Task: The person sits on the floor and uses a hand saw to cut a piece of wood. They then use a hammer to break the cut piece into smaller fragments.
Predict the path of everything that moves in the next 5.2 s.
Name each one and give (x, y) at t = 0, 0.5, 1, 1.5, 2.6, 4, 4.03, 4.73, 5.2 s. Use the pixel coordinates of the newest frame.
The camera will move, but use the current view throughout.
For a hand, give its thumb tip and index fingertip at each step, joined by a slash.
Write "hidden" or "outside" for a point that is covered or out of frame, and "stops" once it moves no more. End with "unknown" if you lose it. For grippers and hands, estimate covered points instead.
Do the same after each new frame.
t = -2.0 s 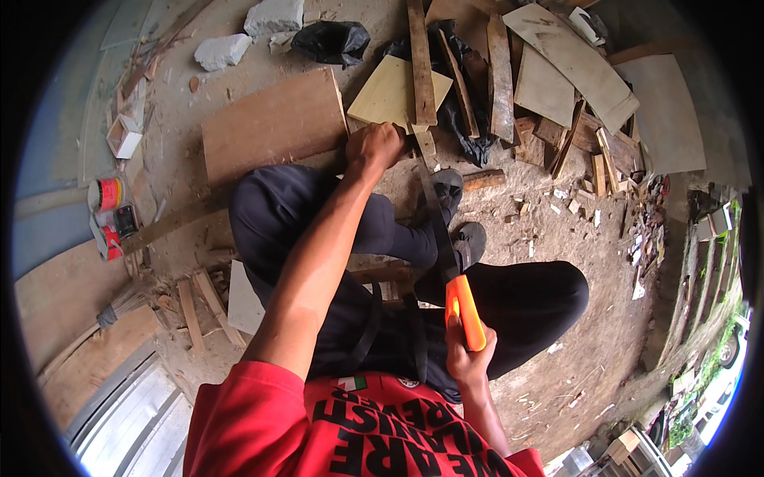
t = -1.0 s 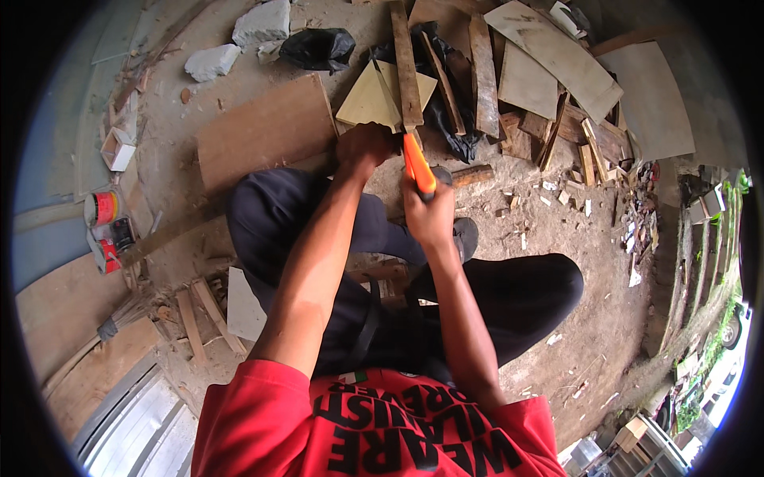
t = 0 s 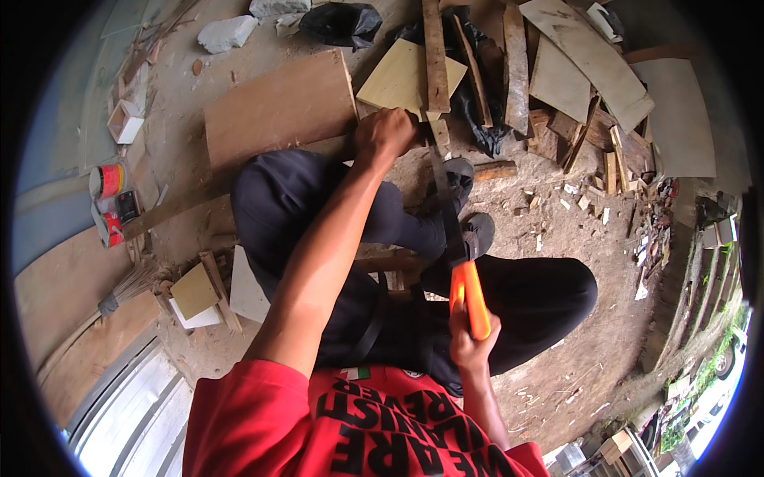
hand saw with orange handle: (458, 253) (462, 228) (443, 142) (447, 144) (456, 258) (457, 228) (455, 202) (446, 171) (460, 284)
left hand: (398, 116)/(394, 127) (398, 109)/(391, 114) (412, 117)/(404, 121) (428, 123)/(410, 131) (398, 116)/(392, 126) (402, 126)/(394, 129) (406, 126)/(398, 129) (405, 119)/(394, 122) (393, 107)/(379, 119)
right hand: (457, 299)/(453, 305) (455, 267)/(456, 279) (439, 192)/(442, 196) (448, 191)/(447, 202) (453, 302)/(452, 310) (454, 282)/(452, 290) (452, 256)/(451, 261) (449, 226)/(448, 228) (460, 329)/(463, 336)

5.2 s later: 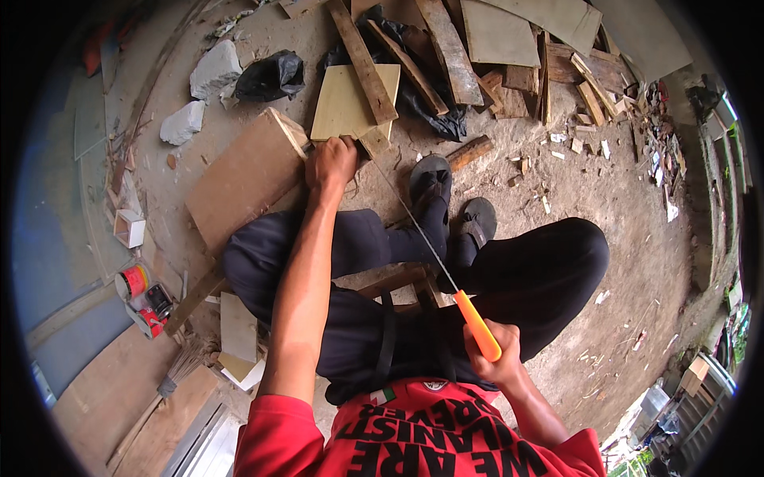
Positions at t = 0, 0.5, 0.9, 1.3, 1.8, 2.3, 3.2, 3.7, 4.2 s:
hand saw with orange handle: (454, 286) (436, 247) (377, 165) (374, 140) (457, 272) (394, 168) (440, 256) (398, 199) (350, 113)
left hand: (342, 138)/(337, 152) (345, 145)/(339, 156) (353, 152)/(345, 157) (366, 148)/(358, 153) (355, 146)/(355, 154) (367, 143)/(364, 152) (351, 142)/(351, 151) (357, 142)/(355, 147) (367, 139)/(357, 143)
right hand: (466, 330)/(471, 337) (442, 295)/(441, 288) (392, 212)/(393, 210) (381, 189)/(388, 182) (466, 321)/(473, 319) (405, 211)/(409, 207) (449, 298)/(452, 295) (417, 246)/(423, 245) (360, 147)/(372, 147)

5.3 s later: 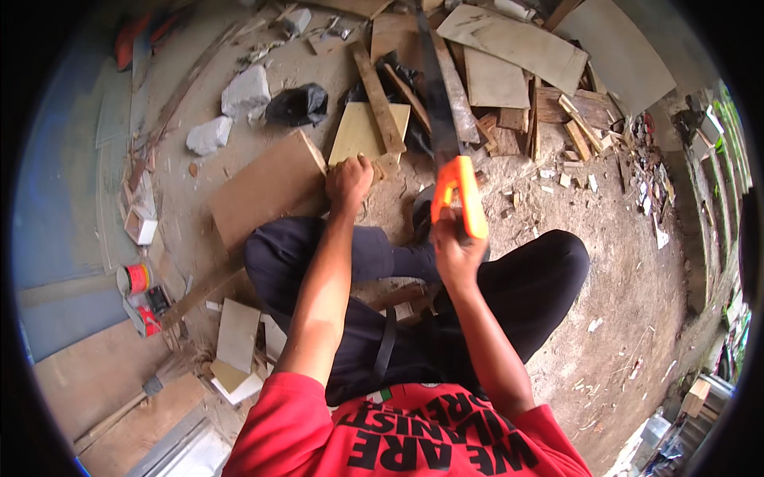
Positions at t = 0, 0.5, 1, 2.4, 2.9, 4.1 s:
hand saw with orange handle: (451, 161) (481, 185) (472, 193) (417, 222) (448, 275) (404, 188)
long narrow wooden plank: (212, 283) (220, 295) (224, 296) (208, 292) (204, 283) (204, 278)
left hand: (365, 153)/(355, 171) (379, 160)/(363, 164) (372, 156)/(368, 159) (356, 158)/(354, 168) (365, 157)/(362, 171) (369, 162)/(369, 166)
right hand: (441, 212)/(438, 217) (472, 227)/(466, 244) (456, 228)/(453, 236) (418, 256)/(425, 261) (457, 318)/(464, 328) (410, 221)/(416, 231)

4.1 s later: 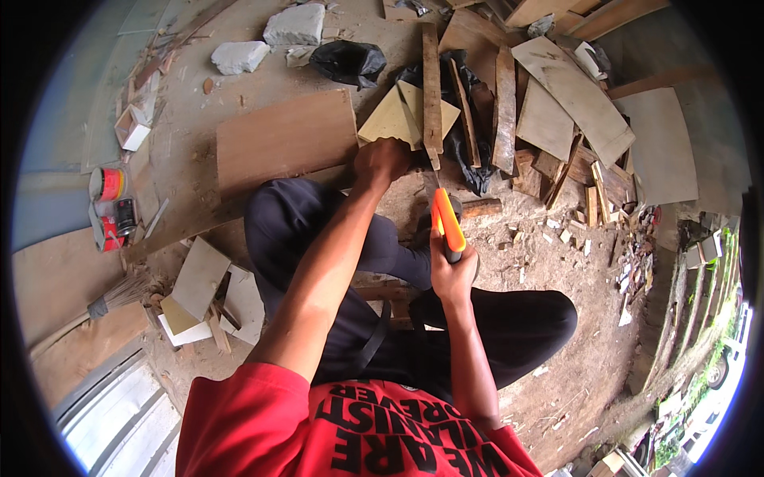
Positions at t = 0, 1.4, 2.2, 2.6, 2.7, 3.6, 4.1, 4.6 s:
hand saw with orange handle: (439, 197) (430, 203) (433, 213) (458, 308) (455, 273) (436, 206) (417, 206) (406, 209)
long narrow wooden plank: (193, 225) (178, 250) (184, 233) (191, 226) (191, 224) (175, 227) (169, 249) (172, 240)
brown plywood board: (286, 141) (271, 158) (282, 153) (282, 153) (282, 153) (282, 153) (282, 153) (276, 156)
left hand: (404, 150)/(400, 153) (352, 119)/(316, 101) (398, 159)/(389, 167) (394, 160)/(385, 169) (397, 164)/(387, 173) (401, 168)/(397, 171) (378, 168)/(376, 164) (360, 149)/(354, 135)
right hand: (433, 233)/(433, 244) (422, 247)/(424, 250) (422, 250)/(425, 261) (461, 360)/(461, 370) (457, 320)/(456, 331) (428, 243)/(430, 260) (409, 244)/(412, 259) (399, 250)/(402, 263)

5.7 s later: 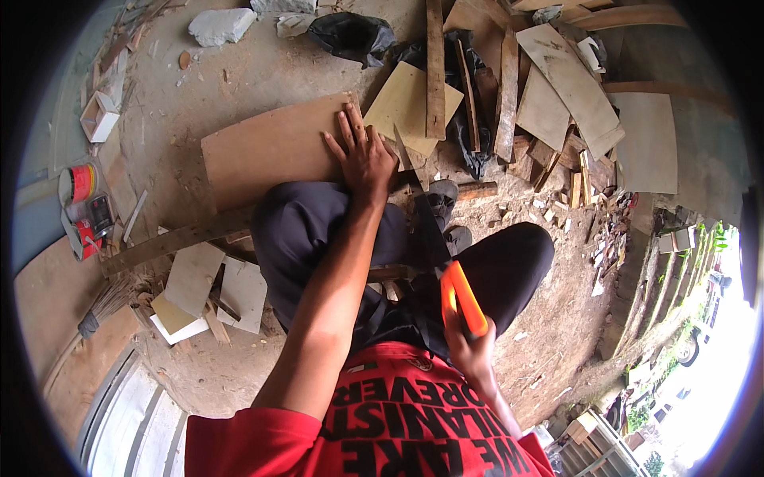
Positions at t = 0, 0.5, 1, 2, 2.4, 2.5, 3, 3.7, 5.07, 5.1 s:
hand saw with orange handle: (445, 260) (421, 174) (417, 163) (432, 205) (428, 222) (443, 265) (415, 171) (421, 182) (421, 193) (422, 210)
right hand: (446, 310)/(445, 318) (417, 216)/(420, 226) (410, 203)/(415, 215) (428, 253)/(431, 253) (424, 268)/(425, 275) (440, 314)/(441, 320) (408, 219)/(412, 221) (413, 229)/(417, 235) (413, 236)/(415, 240) (416, 258)/(419, 259)

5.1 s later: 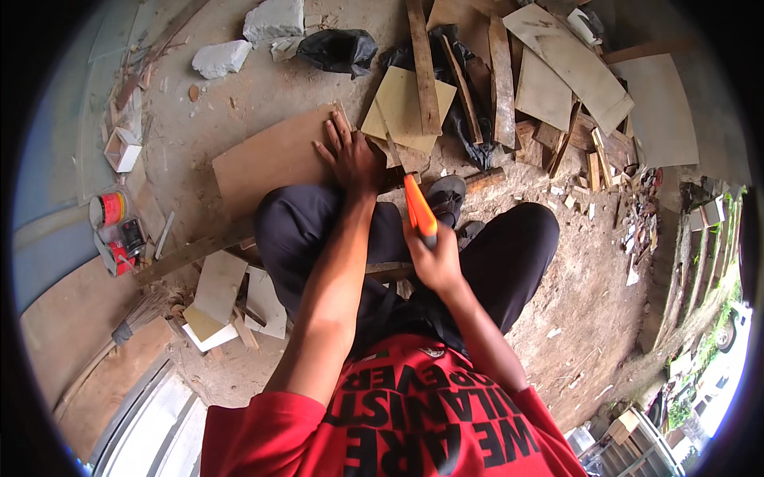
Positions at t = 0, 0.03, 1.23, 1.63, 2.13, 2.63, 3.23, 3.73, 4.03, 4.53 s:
hand saw with orange handle: (409, 182) (412, 198) (402, 163) (442, 276) (428, 241) (405, 163) (404, 159) (439, 248) (405, 170) (407, 168)
right hand: (406, 225)/(410, 228) (410, 245)/(415, 247) (398, 208)/(402, 208) (440, 319)/(441, 321) (423, 288)/(426, 288) (405, 212)/(410, 220) (404, 199)/(411, 211) (436, 294)/(436, 297) (405, 215)/(411, 222) (408, 214)/(413, 217)

